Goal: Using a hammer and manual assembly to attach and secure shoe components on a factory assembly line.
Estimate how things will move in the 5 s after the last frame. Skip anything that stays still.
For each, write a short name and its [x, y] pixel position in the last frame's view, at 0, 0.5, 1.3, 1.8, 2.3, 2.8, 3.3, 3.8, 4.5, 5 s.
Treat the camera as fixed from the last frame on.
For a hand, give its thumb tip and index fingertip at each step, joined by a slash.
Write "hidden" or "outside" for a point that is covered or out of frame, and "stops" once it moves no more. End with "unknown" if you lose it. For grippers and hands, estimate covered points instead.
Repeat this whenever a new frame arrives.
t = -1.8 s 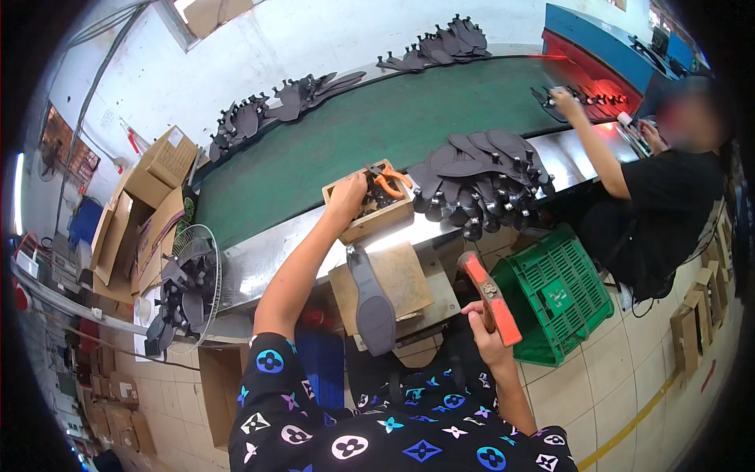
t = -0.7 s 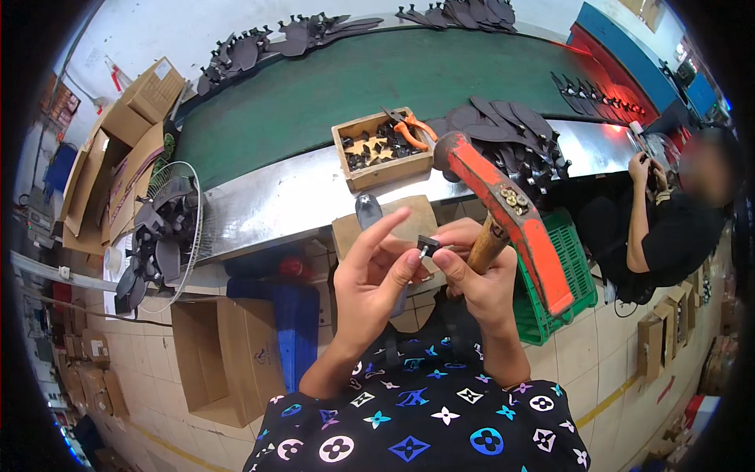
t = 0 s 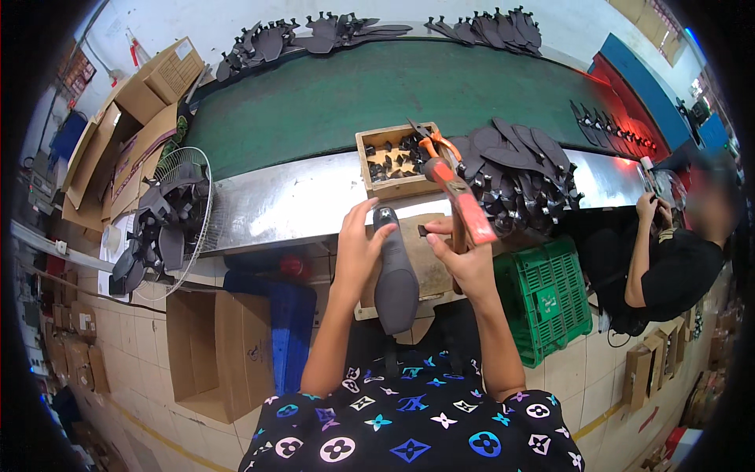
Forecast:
red-headed hammer with wooden handle: [458, 212] [415, 215] [438, 214] [504, 262] [443, 252] [459, 244] [423, 257] [435, 261] stops
black heeled shoe sole: [394, 271] [411, 294] [412, 290] [410, 292] [413, 295] [414, 293] [429, 376] [438, 387] [446, 388] [441, 392]
small black heel tip: [423, 230] [417, 231] [408, 232] [406, 234] [409, 234] [413, 235] [442, 325] [457, 337] stops
left hand: [388, 219]/[374, 205] [404, 241]/[402, 229] [404, 241]/[405, 226] [408, 250]/[398, 213] [412, 260]/[402, 218] [411, 256]/[407, 232] [443, 343]/[444, 348] [457, 352]/[461, 370] stops
right hand: [430, 243]/[430, 230] [416, 235]/[416, 221] [435, 254]/[436, 236] [480, 295]/[478, 265] [459, 288]/[456, 270] [462, 267]/[464, 254] [427, 278]/[429, 254] [478, 322]/[439, 337] [488, 320]/[453, 337] [502, 278]/[446, 264]

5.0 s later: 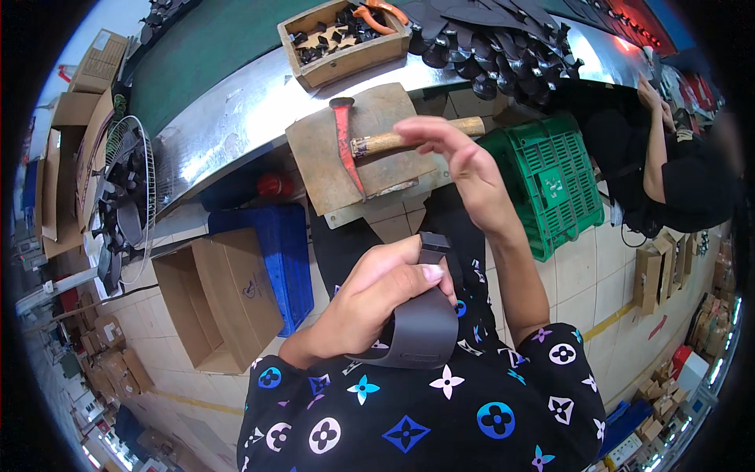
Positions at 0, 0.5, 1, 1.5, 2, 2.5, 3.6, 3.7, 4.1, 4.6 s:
red-headed hammer with wooden handle: [383, 143] [387, 144] [412, 124] [437, 94] [386, 156] [368, 158] [368, 158] [368, 158] [411, 161] [478, 214]
black heeled shoe sole: [422, 319] [392, 278] [376, 187] [377, 183] [384, 307] [403, 309] hidden hidden hidden hidden
black heeled shoe sole: hidden hidden hidden hidden hidden hidden outside [312, 54] [308, 179] [372, 174]
small black heel tip: [434, 243] [399, 208] [348, 115] [349, 116] [372, 232] [396, 238] hidden hidden hidden hidden
left hand: [435, 264]/[445, 287] [395, 227]/[402, 211] [351, 128]/[345, 112] [357, 139]/[344, 110] [375, 267]/[378, 261] [393, 262]/[409, 264] [287, 125]/[226, 81] [336, 126]/[278, 74] [281, 145]/[271, 122] [315, 39]/[316, 29]
right hand: [483, 152]/[402, 143] [419, 157]/[440, 136] [435, 179]/[436, 165] [442, 156]/[446, 146] [416, 180]/[403, 144] [415, 212]/[381, 220] outside [368, 46]/[338, 35] [446, 180]/[456, 139] [462, 222]/[461, 216]

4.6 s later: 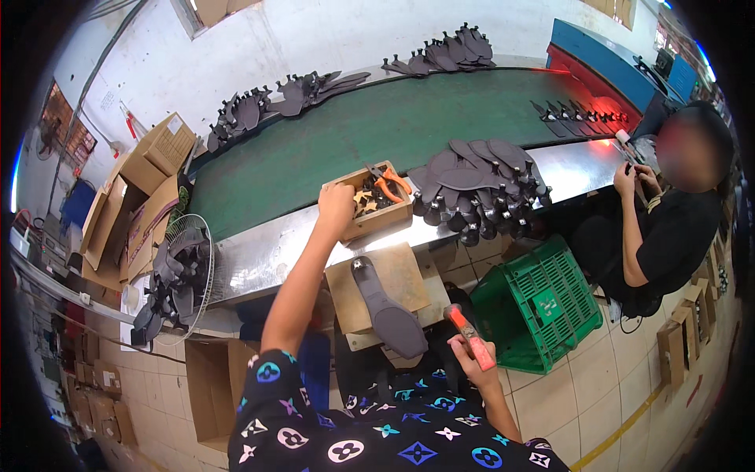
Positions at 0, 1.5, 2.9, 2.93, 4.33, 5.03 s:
red-headed hammer with wooden handle: [471, 339] [393, 243] [448, 271] [444, 280] [401, 293] [401, 293]
black heeled shoe sole: [386, 309] [396, 315] [396, 313] [397, 313] [393, 374] [182, 283]
small black heel tip: hidden [372, 261] [370, 266] [373, 266] [368, 316] hidden
left hand: [349, 200]/[350, 191] [377, 271]/[370, 258] [378, 284]/[357, 247] [381, 288]/[353, 242] [373, 330]/[379, 326] [197, 293]/[190, 294]
right hand: [454, 344]/[455, 341] [382, 263]/[381, 251] [400, 298]/[396, 275] [406, 304]/[403, 281] [405, 317]/[391, 309] [519, 172]/[526, 163]

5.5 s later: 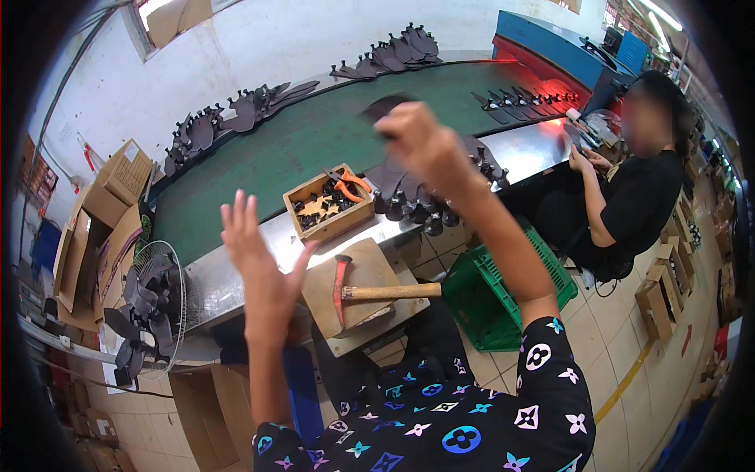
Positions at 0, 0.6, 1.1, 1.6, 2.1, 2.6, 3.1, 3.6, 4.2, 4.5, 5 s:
red-headed hammer with wooden handle: [372, 293] [372, 293] [372, 293] [372, 293] [467, 293] [527, 284] [436, 246] [413, 247] [361, 233] [333, 249] [328, 270]
black heeled shoe sole: [387, 111] [136, 286] [129, 298] hidden hidden hidden hidden hidden hidden hidden hidden
black heeled shoe sole: hidden [471, 141] [441, 68] [249, 314] [332, 302] [348, 314] [348, 314] [348, 314] [343, 309] [356, 322] [361, 328]
small black heel tip: hidden hidden hidden hidden hidden hidden [355, 262] [363, 292] [344, 261] hidden hidden
left hand: [307, 239]/[256, 198] [156, 282]/[133, 293] [173, 310]/[146, 291] [304, 315]/[284, 297] [333, 290]/[289, 270] [315, 200]/[315, 198] [341, 265]/[348, 259] [353, 298]/[340, 275] [329, 261]/[322, 251] [340, 275]/[333, 262] [341, 280]/[332, 267]
right hand: [391, 141]/[387, 128] [490, 142]/[501, 146] [468, 103]/[465, 101] [342, 328]/[314, 310] [462, 310]/[468, 318] [506, 294]/[504, 293] [393, 278]/[387, 261] [372, 295]/[373, 281] [353, 268]/[349, 257] [343, 266]/[341, 255] [349, 274]/[338, 264]

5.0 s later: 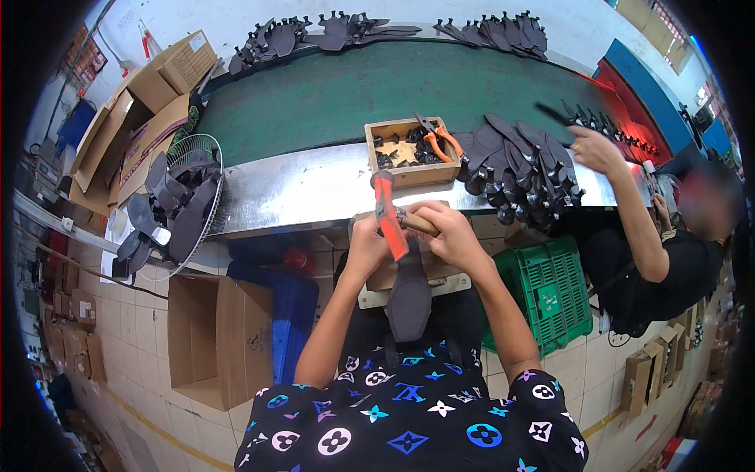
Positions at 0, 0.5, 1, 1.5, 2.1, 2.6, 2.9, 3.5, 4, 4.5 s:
red-headed hammer with wooden handle: [400, 218] [399, 221] [436, 229] [443, 237] [436, 228] [415, 258] stops
black heeled shoe sole: [409, 289] [409, 288] [409, 284] [410, 285] [428, 345] [423, 383] [423, 344] [175, 198] hidden hidden
black heeled shoe sole: hidden hidden hidden hidden hidden hidden hidden hidden [506, 145] [526, 159]
small black heel tip: hidden hidden hidden hidden [434, 298] [456, 339] [435, 272] hidden hidden hidden
left hand: [407, 233]/[402, 217] [404, 232]/[399, 215] [402, 231]/[409, 217] [409, 244]/[375, 188] [427, 317]/[437, 304] [445, 352]/[456, 363] [424, 294]/[421, 293] [168, 212]/[163, 213] [268, 208]/[261, 195] [324, 205]/[321, 190]
right hand: [421, 230]/[414, 216] [422, 235]/[417, 218] [442, 259]/[444, 244] [445, 265]/[449, 250] [451, 254]/[453, 236] [462, 348]/[450, 323] [470, 291]/[460, 261] [512, 239]/[504, 231] [526, 149]/[531, 157] [538, 162]/[546, 159]

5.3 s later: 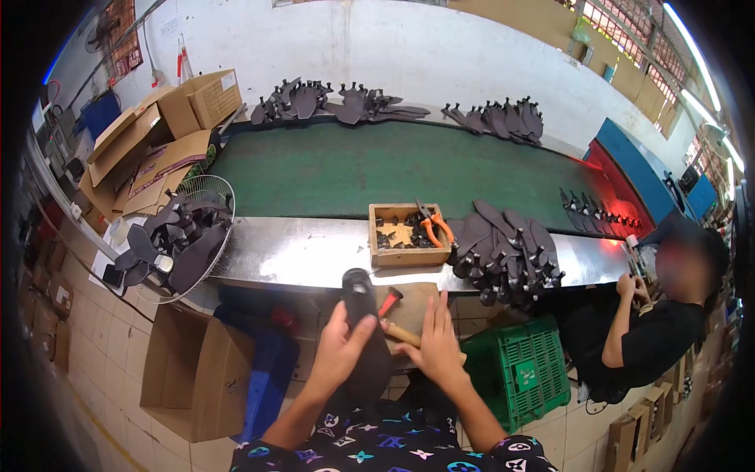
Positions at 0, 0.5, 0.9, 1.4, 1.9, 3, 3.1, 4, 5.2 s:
red-headed hammer with wooden handle: [399, 330] [492, 395] [514, 381] [518, 310] [499, 317] [433, 269] [424, 272] [428, 281] [407, 287]
black heeled shoe sole: [367, 336] [403, 324] [403, 324] [403, 324] [403, 324] [400, 348] stops
small black heel tip: hidden hidden hidden [449, 320] [436, 321] [409, 285] [405, 287] [407, 290] hidden
left hand: [370, 317]/[371, 304] [396, 278]/[396, 250] [403, 222]/[401, 218] [435, 323]/[441, 315] [422, 323]/[432, 328] [405, 301]/[402, 286] [405, 301]/[401, 286] [403, 299]/[404, 285] [401, 302]/[397, 289]
right hand: [408, 332]/[429, 297] [476, 398]/[471, 409] [501, 372]/[494, 374] [463, 330]/[460, 313] [437, 335]/[443, 320] [416, 290]/[415, 282] [413, 293]/[413, 283] [413, 296]/[412, 284] [414, 301]/[410, 288]

